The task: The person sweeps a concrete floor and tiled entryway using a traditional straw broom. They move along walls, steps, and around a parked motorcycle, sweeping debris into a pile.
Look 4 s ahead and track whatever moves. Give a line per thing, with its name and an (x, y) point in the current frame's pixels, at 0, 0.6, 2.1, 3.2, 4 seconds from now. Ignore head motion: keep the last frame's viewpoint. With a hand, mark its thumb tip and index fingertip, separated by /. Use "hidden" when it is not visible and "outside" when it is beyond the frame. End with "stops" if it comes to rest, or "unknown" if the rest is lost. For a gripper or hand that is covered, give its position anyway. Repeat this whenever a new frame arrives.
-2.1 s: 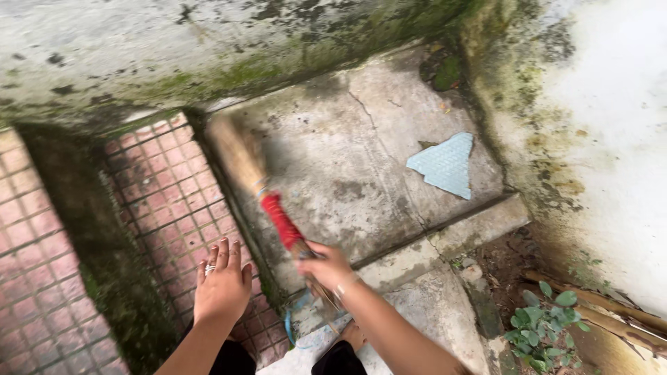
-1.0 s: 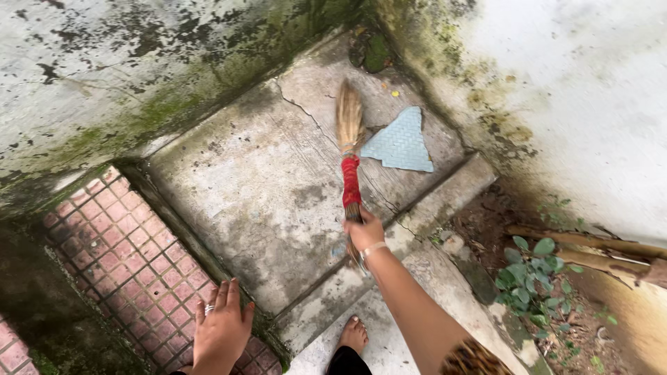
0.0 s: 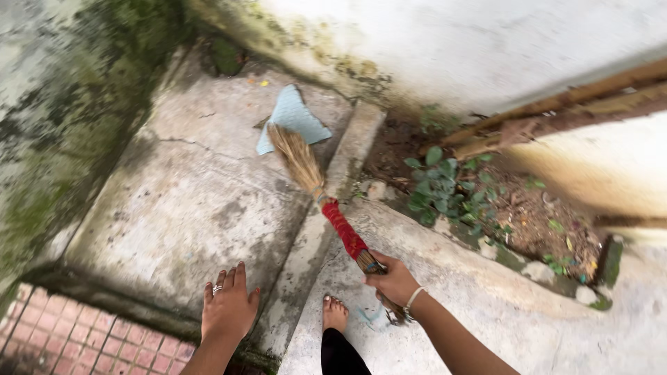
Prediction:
straw broom with red-wrapped handle: (331, 210) (391, 238) (422, 333) (417, 330) outside
left hand: (255, 290)/(238, 263) (311, 267)/(304, 237) (377, 248)/(395, 234) (376, 270)/(394, 258) (396, 303)/(417, 294)
right hand: (364, 281)/(366, 252) (423, 311)/(420, 286) outside (362, 367)/(369, 368) outside

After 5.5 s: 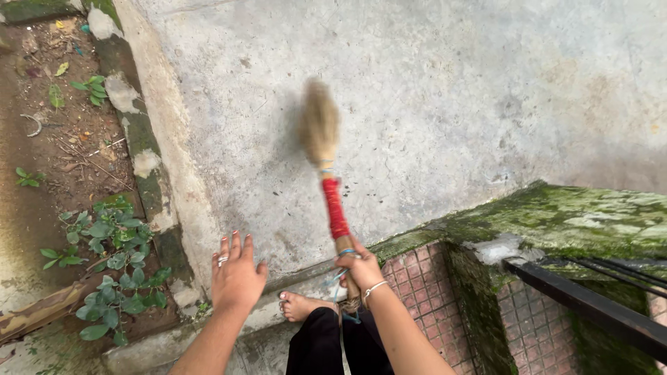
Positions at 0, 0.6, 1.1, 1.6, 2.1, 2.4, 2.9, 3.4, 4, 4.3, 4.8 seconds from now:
straw broom with red-wrapped handle: (330, 190) (359, 186) (403, 104) (429, 180) (370, 62) (484, 127) (420, 105) (361, 82) (354, 124) (351, 38) (268, 188)
left hand: (261, 264)/(246, 235) (232, 234)/(219, 204) (264, 146)/(256, 114) (323, 111)/(312, 77) (329, 71)/(324, 45) (320, 65)/(313, 40) (367, 90)/(359, 61) (361, 97)/(344, 71) (322, 137)/(294, 127) (291, 146)/(264, 139) (243, 184)/(216, 173)
right hand: (340, 263)/(349, 238) (349, 219)/(350, 217) (390, 170)/(405, 151) (409, 216)/(411, 217) (371, 132)/(380, 114) (447, 171)/(460, 169) (405, 142)/(403, 143) (420, 134)/(402, 109) (404, 147)/(395, 139) (380, 88)/(380, 68) (340, 186)/(316, 179)

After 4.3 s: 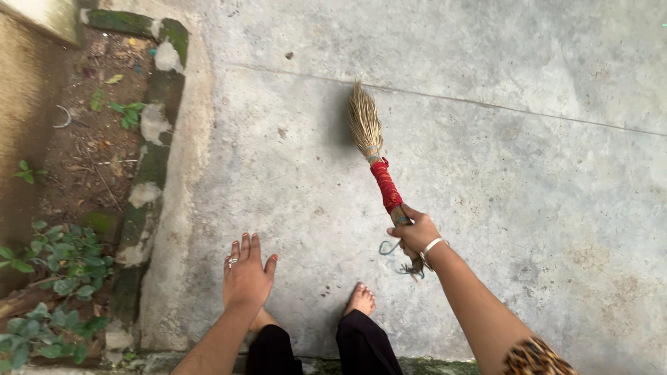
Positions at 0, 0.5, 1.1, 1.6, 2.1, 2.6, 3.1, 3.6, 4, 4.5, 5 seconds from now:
straw broom with red-wrapped handle: (380, 170) (232, 291) (276, 199) (221, 285) (236, 185) (211, 173) (251, 166) (333, 116) (366, 180) (333, 293) (368, 221)
left hand: (274, 257)/(253, 235) (210, 275)/(191, 250) (174, 289)/(156, 267) (173, 287)/(152, 269) (203, 270)/(181, 251) (216, 245)/(195, 224) (228, 223)/(210, 200) (264, 195)/(262, 165) (244, 168)/(253, 141) (289, 212)/(300, 185) (336, 225)/(352, 199)
right hand: (389, 232)/(398, 206) (301, 328)/(285, 300) (301, 246)/(305, 231) (287, 330)/(281, 305) (269, 211)/(269, 210) (248, 206)/(244, 200) (295, 216)/(291, 199) (334, 169)/(339, 161) (340, 250)/(366, 228) (303, 307)/(295, 308) (312, 287)/(345, 269)

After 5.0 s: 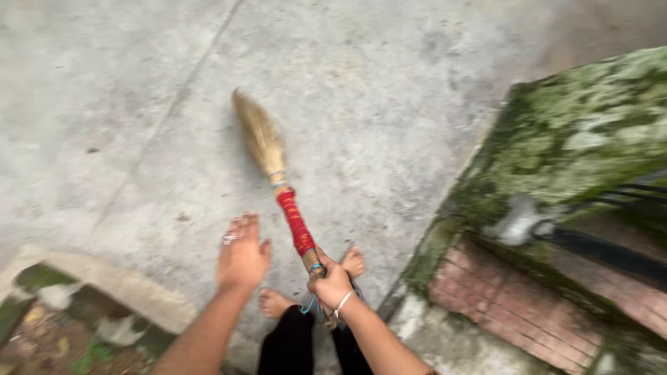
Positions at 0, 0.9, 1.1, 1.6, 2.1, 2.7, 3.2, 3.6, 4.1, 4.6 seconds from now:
straw broom with red-wrapped handle: (287, 200) (371, 177) (418, 197) (361, 196) (377, 270) (349, 335) (286, 359) (297, 270) (346, 309) (247, 206)
left hand: (267, 241)/(252, 212) (361, 204)/(363, 179) (365, 200)/(365, 176) (323, 169)/(337, 151) (315, 224)/(323, 203) (314, 262)/(336, 241) (256, 270)/(286, 254) (231, 244)/(259, 224) (229, 232)/(248, 204) (211, 227)/(233, 204)
right hand: (314, 283)/(318, 243) (377, 253)/(381, 220) (395, 272)/(413, 249) (353, 265)/(364, 241) (326, 302)/(340, 292) outside (264, 363)/(263, 366) (241, 321)/(260, 309) (298, 339)/(314, 332) (201, 273)/(235, 253)

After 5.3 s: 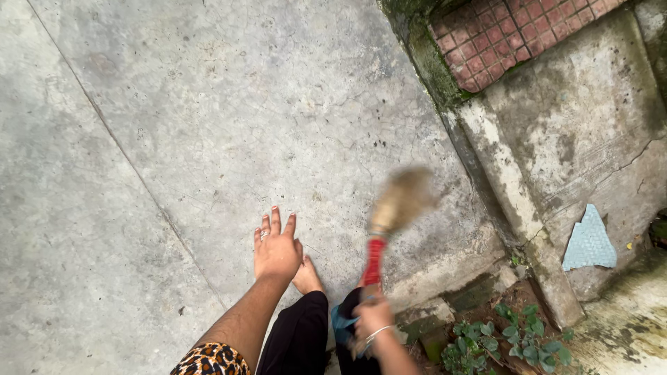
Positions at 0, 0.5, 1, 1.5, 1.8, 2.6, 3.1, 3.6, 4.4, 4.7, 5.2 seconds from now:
straw broom with red-wrapped handle: (376, 247) (325, 205) (384, 170) (369, 157) (422, 74) (326, 0) (285, 43) outside outside outside outside
left hand: (295, 242)/(291, 214) (283, 229)/(274, 199) (313, 202)/(298, 177) (371, 141)/(358, 111) (334, 102)/(315, 85) (276, 43)/(250, 36) (262, 76)/(233, 64) (304, 3)/outside outside outside outside
right hand: (357, 311)/(363, 305) (367, 287)/(368, 259) (390, 230)/(397, 222) (410, 210)/(402, 181) (438, 142)/(440, 132) (380, 63)/(379, 57) (346, 77)/(345, 72) outside outside outside outside

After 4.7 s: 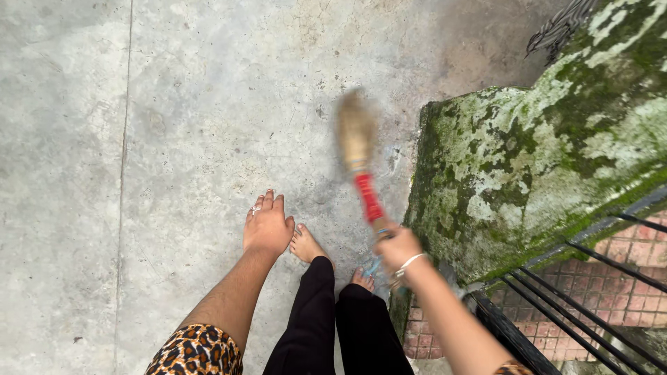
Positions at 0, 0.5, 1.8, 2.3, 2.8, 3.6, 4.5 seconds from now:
straw broom with red-wrapped handle: (363, 182) (320, 163) (449, 112) (329, 138) (475, 67) (336, 46) (376, 15)
left hand: (290, 218)/(278, 195) (266, 205)/(254, 182) (305, 155)/(294, 129) (327, 136)/(316, 111) (310, 72)/(305, 50) (308, 38)/(302, 17) outside
right hand: (377, 250)/(376, 230) (346, 243)/(348, 203) (440, 183)/(447, 164) (365, 201)/(357, 173) (454, 140)/(457, 132) (365, 125)/(370, 102) (392, 93)/(395, 87)

